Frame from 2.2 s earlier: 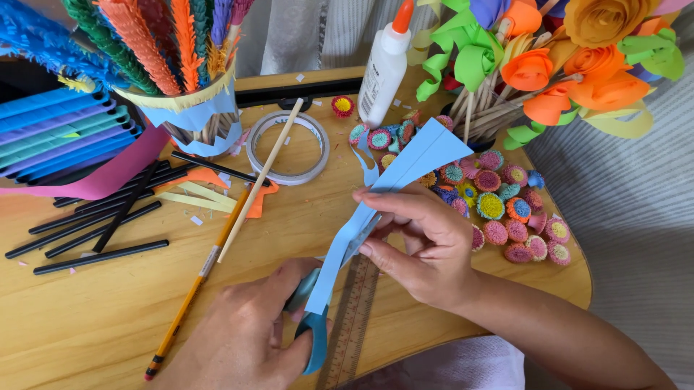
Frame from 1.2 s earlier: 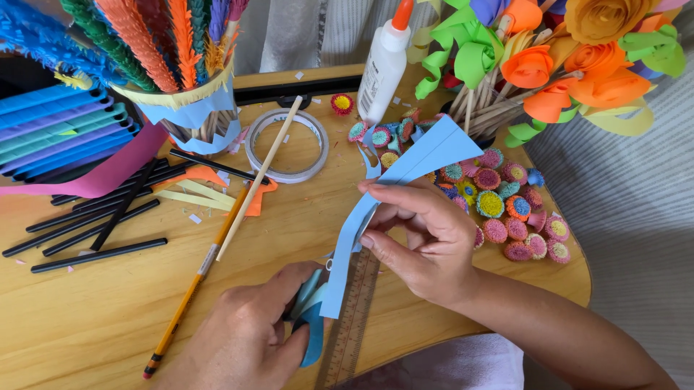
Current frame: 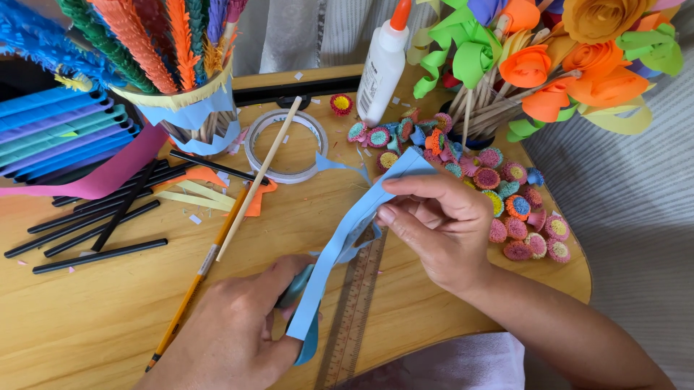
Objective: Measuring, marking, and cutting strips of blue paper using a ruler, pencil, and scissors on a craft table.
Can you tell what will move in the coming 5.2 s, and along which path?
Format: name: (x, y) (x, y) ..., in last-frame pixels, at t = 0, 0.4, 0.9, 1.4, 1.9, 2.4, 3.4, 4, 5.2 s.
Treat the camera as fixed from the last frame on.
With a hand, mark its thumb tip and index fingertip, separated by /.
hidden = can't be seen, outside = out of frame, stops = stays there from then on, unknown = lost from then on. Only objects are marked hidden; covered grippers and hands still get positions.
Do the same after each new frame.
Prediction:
irregular blue paper piece: (363, 233) (364, 239) (365, 245) (357, 248) (352, 254) (354, 257) (351, 266) (349, 268) (349, 275)
narrow blue paper strip: (340, 235) (339, 239) (340, 243) (330, 250) (318, 268) (317, 267) (309, 289) (309, 296) (308, 303)
left hand: (287, 336)/(317, 268) (290, 330)/(318, 271) (285, 327)/(315, 277) (264, 327)/(302, 279) (285, 323)/(310, 274) (271, 323)/(309, 277) (287, 325)/(309, 284) (290, 321)/(310, 285) (297, 321)/(314, 279)
right hand: (384, 215)/(389, 190) (384, 212)/(390, 189) (391, 210)/(401, 176) (404, 201)/(408, 180) (387, 215)/(390, 197) (391, 211)/(394, 192) (378, 235)/(371, 217) (373, 233)/(366, 217) (360, 241)/(352, 230)

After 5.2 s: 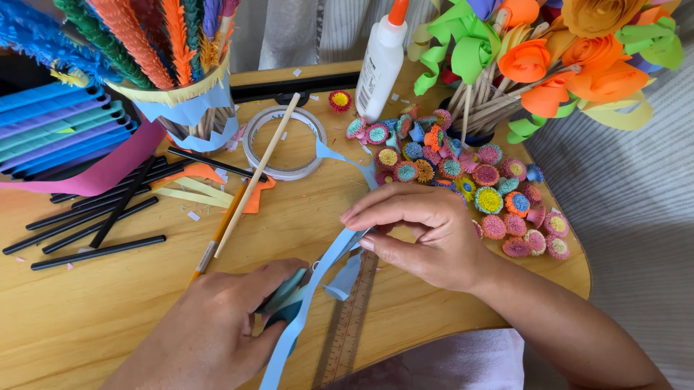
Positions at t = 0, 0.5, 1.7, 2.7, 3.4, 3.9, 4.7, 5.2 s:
teal-handled scissors: (294, 285) (263, 269) (224, 285) stops
irregular blue paper piece: (346, 273) (339, 235) (267, 217) (322, 239) (330, 219) (332, 258) (319, 266) (315, 274)
narrow blue paper strip: (305, 301) (290, 265) (241, 252) (257, 284) (322, 302) (264, 297) stops
clear plastic ruler: (351, 305) (351, 305) (351, 305) (351, 305) (351, 305) (351, 305) (351, 305) (339, 295)
left hand: (294, 320)/(312, 277) (239, 302)/(241, 264) (245, 231)/(240, 239) (268, 258)/(257, 241) (318, 283)/(315, 263) (269, 251)/(266, 262) (332, 369)/(278, 317) outside
right hand: (358, 239)/(349, 228) (362, 221)/(354, 198) (356, 295)/(360, 286) (317, 288)/(320, 224) (328, 306)/(324, 247) (335, 301)/(318, 257) (333, 310)/(326, 225) (332, 250)/(319, 226)

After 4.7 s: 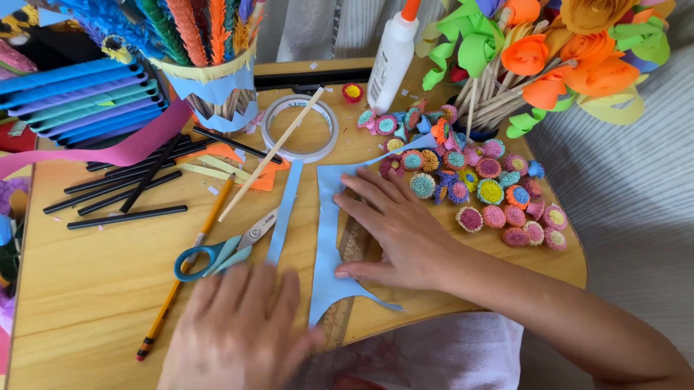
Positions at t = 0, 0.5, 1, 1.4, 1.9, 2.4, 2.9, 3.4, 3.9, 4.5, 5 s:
clear plastic ruler: (347, 265) (339, 263) (332, 261) (328, 254) (339, 234) (350, 252) stops
left hand: (335, 324)/(288, 275) (289, 362)/(283, 382) (269, 352)/(263, 316) (233, 365)/(291, 297) (320, 319)/(331, 295) (322, 265)/(322, 209) (330, 272)/(332, 201) (329, 270)/(338, 202) (330, 276)/(339, 201) (330, 276)/(333, 202) (327, 275)/(334, 204)
right hand: (338, 276)/(334, 199) (340, 219)/(328, 200) (354, 241)/(343, 203) (345, 298)/(348, 264) (337, 304)/(341, 279) (370, 281)/(352, 280) (353, 308)/(351, 237) outside/(334, 298) (366, 331)/(341, 319) (361, 328)/(335, 315) (360, 329)/(335, 313)

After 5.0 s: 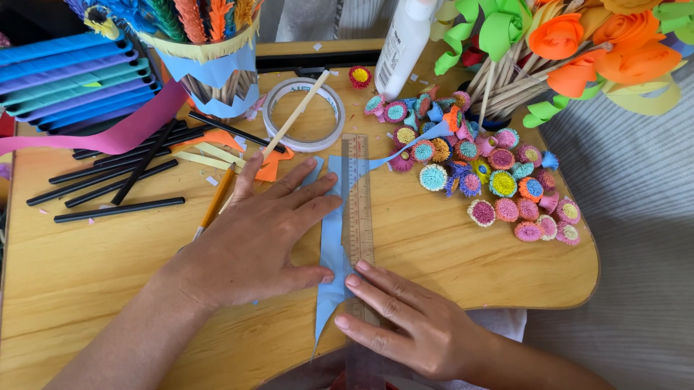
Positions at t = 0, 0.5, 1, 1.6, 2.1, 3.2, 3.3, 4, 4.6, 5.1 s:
left hand: (330, 277)/(338, 201) (331, 277)/(340, 200) (342, 282)/(343, 197) (339, 287)/(342, 200) (338, 288)/(343, 201) (329, 264)/(332, 179) (322, 249)/(322, 174) (328, 273)/(332, 184) (326, 277)/(336, 183) (192, 201)/(198, 205)
right hand: (366, 335)/(340, 319) (374, 347)/(341, 312) (359, 323)/(346, 305) (354, 333)/(352, 206) (356, 338)/(350, 201) stops

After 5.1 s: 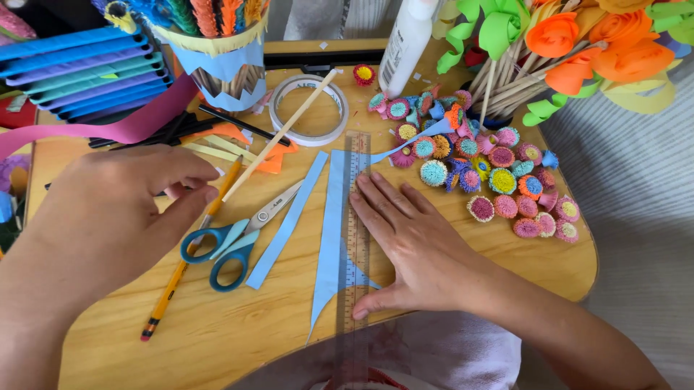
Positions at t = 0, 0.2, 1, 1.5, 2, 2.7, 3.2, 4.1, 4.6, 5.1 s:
yellow pencil: (192, 247) (192, 247) (192, 247) (186, 251) hidden (314, 209) (312, 208) (331, 212) (331, 202) (333, 203)
left hand: (201, 188)/(207, 192) (220, 171)/(201, 182) (152, 230)/(138, 229) (161, 289)/(133, 300) (162, 269)/(145, 258) (302, 215)/(303, 205) (304, 215)/(304, 206) (318, 234)/(316, 242) (322, 240)/(327, 219) (334, 259)/(330, 229)

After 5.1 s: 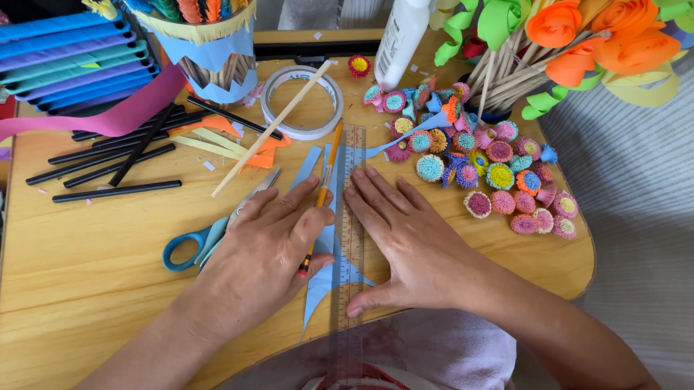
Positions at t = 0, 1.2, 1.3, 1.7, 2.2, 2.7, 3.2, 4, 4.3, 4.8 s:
yellow pencil: (322, 199) (322, 197) (323, 199) (281, 202) (298, 214) (299, 195) (310, 212) (280, 189) (301, 201) (313, 207)
left hand: (327, 256)/(323, 225) (327, 255)/(324, 223) (331, 250)/(324, 228) (287, 239)/(296, 183) (305, 223)/(306, 207) (312, 235)/(321, 217) (308, 281)/(320, 229) (309, 266)/(307, 209) (318, 241)/(315, 220) (317, 262)/(312, 237)

